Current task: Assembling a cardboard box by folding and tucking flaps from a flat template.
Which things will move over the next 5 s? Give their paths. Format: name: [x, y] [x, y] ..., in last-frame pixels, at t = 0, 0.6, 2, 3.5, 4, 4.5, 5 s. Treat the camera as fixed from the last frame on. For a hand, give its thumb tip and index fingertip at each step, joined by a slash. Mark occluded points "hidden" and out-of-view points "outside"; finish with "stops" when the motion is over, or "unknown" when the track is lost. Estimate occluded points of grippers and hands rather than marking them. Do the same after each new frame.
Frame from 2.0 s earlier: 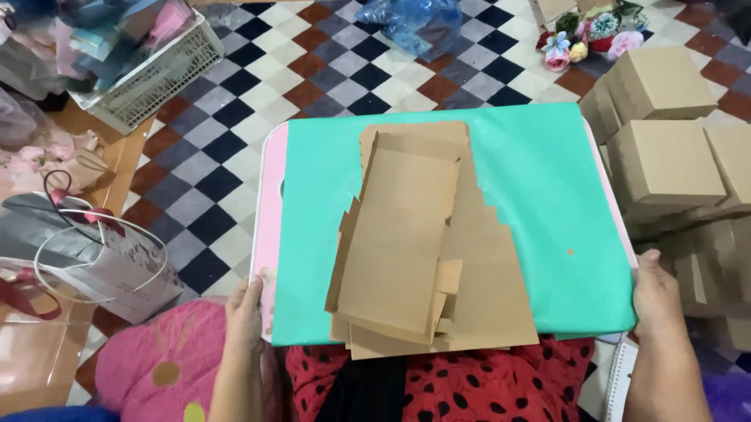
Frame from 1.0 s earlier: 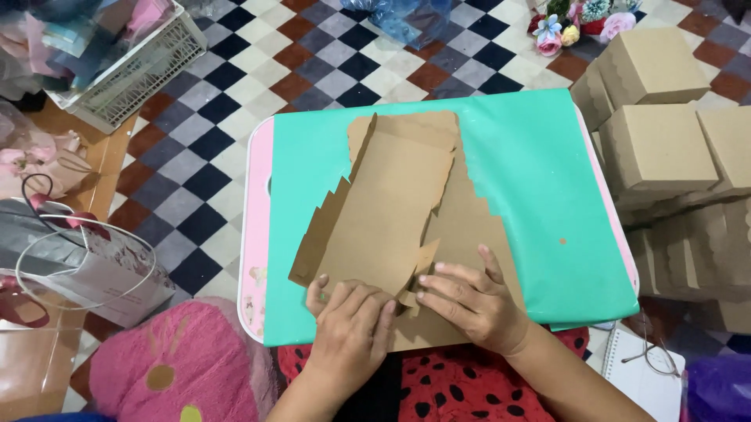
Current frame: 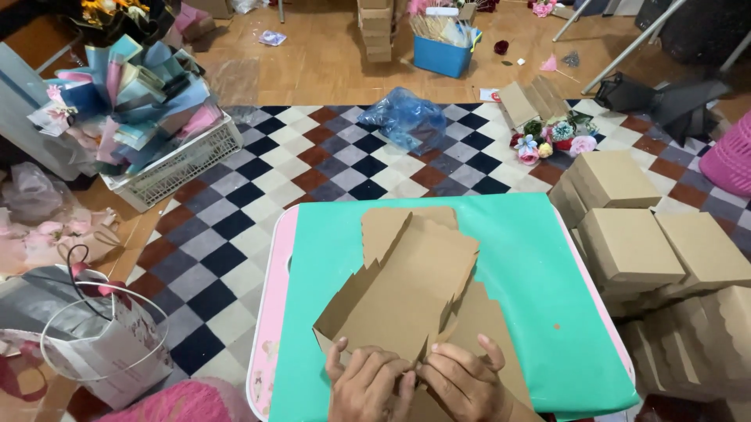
brown cardboard box template with scalloped edges: [401, 293] [400, 291] [401, 289] [421, 297] [422, 296] [426, 287] [411, 283]
left hand: [409, 366]/[407, 373] [402, 361]/[398, 372] [408, 360]/[407, 365] [395, 394]/[393, 395] [389, 384]/[388, 388] [383, 351]/[397, 342] [385, 355]/[394, 337]
right hand: [428, 376]/[422, 371] [431, 378]/[421, 375] [430, 383]/[416, 372] [419, 373]/[411, 385] [399, 391]/[403, 391] [408, 371]/[415, 379] [434, 338]/[447, 313]

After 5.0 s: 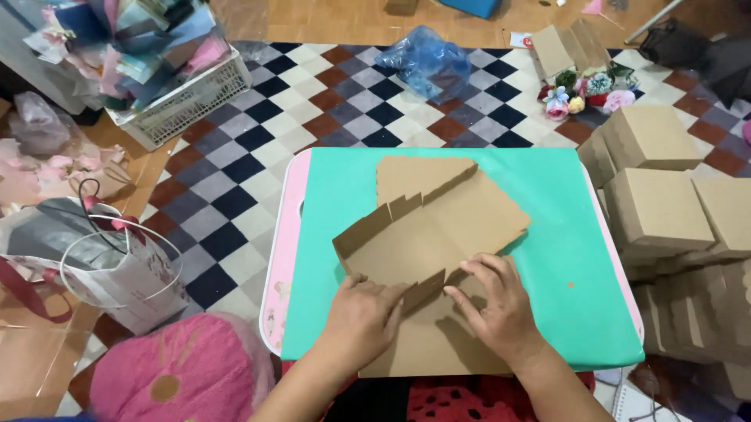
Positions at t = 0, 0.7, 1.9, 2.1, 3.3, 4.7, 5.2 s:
brown cardboard box template with scalloped edges: [428, 234] [408, 239] [424, 236] [435, 235] [418, 288] [398, 297] [412, 287]
left hand: [398, 302]/[409, 286] [434, 332]/[431, 305] [364, 255]/[378, 237] [371, 265]/[387, 251] [393, 285]/[382, 261] [458, 306]/[472, 295] [418, 300]/[407, 275]
right hand: [449, 289]/[465, 265] [442, 288]/[446, 266] [476, 247]/[492, 205] [482, 254]/[500, 200] [461, 288]/[466, 249] [467, 318]/[468, 315] [486, 306]/[483, 304]

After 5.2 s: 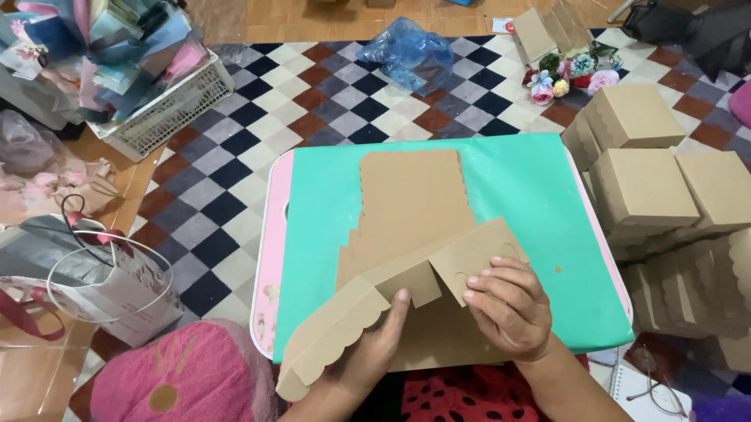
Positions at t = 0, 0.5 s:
left hand: [403, 294]/[392, 270] [411, 293]/[429, 292]
right hand: [471, 295]/[467, 293] [452, 288]/[451, 281]

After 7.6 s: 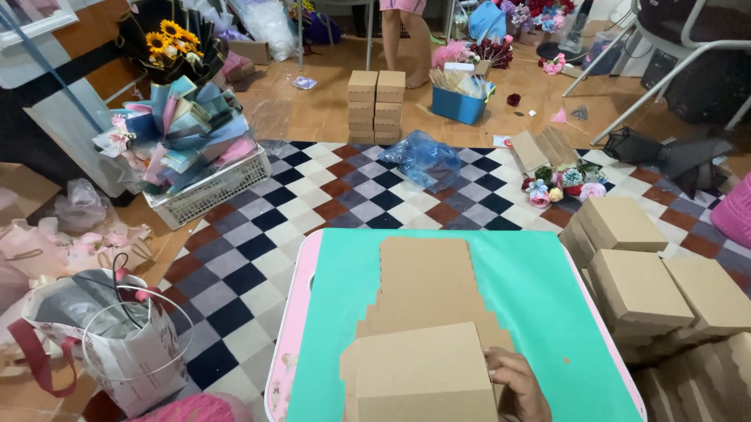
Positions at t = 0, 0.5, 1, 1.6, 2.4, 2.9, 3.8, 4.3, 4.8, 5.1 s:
brown cardboard box template with scalloped edges: [422, 377] [447, 379] [530, 351] [494, 339] [479, 326] [494, 338] [488, 347] [483, 333] [446, 309] [430, 315]
right hand: [495, 421]/[494, 373] [512, 384]/[499, 352] [549, 317]/[538, 304] [500, 337]/[506, 305] [493, 359]/[493, 361] [500, 327]/[493, 331] [470, 366]/[475, 345] [482, 396]/[463, 389] [516, 372]/[493, 369] [481, 346]/[477, 366]

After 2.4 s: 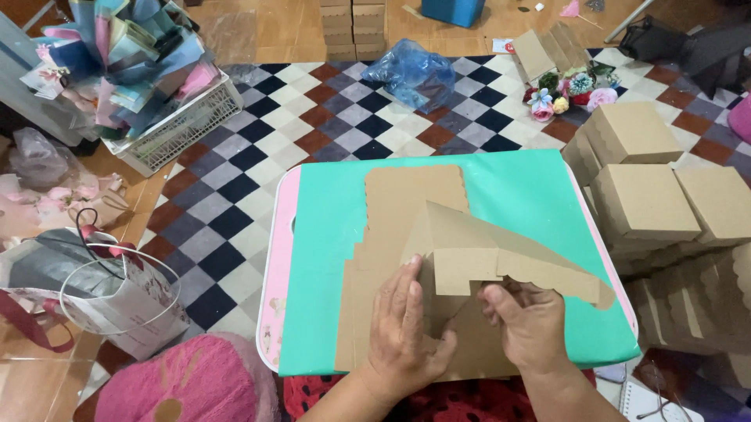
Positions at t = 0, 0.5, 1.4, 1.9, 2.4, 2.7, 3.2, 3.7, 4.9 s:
brown cardboard box template with scalloped edges: [475, 258] [491, 270] [485, 278] [480, 267] [440, 242] [423, 250] [407, 259] [405, 271] [401, 274]
left hand: [445, 318]/[415, 287] [433, 339]/[434, 278] [463, 318]/[437, 275] [453, 332]/[431, 280] [458, 320]/[443, 295] [443, 303]/[445, 305] [436, 288]/[441, 292] [442, 291]/[446, 294] [433, 288]/[440, 291]
right hand: [490, 288]/[490, 289] [499, 257]/[490, 261] [466, 295]/[471, 275] [478, 326]/[459, 320] [514, 300]/[490, 299] [477, 278]/[473, 298] [442, 285]/[465, 263] [450, 291]/[462, 267] [462, 288]/[459, 280]

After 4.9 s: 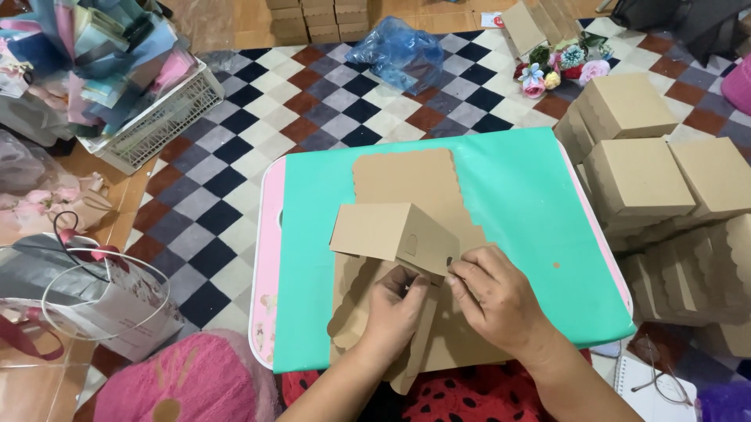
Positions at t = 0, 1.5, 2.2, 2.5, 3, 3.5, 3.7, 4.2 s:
brown cardboard box template with scalloped edges: [391, 264] [400, 264] [394, 274] [389, 279] [398, 271] [397, 275] [409, 262] [404, 279]
left hand: [424, 276]/[432, 279] [433, 285]/[436, 285] [437, 300]/[435, 304] [434, 303]/[436, 303] [432, 301]/[436, 295] [441, 312]/[443, 303] [427, 310]/[432, 287] [439, 299]/[438, 284]
right hand: [453, 276]/[450, 268] [459, 282]/[461, 278] [457, 295]/[455, 287] [455, 299]/[450, 291] [455, 306]/[453, 294] [454, 314]/[454, 302] [449, 320]/[449, 297] [465, 309]/[465, 294]

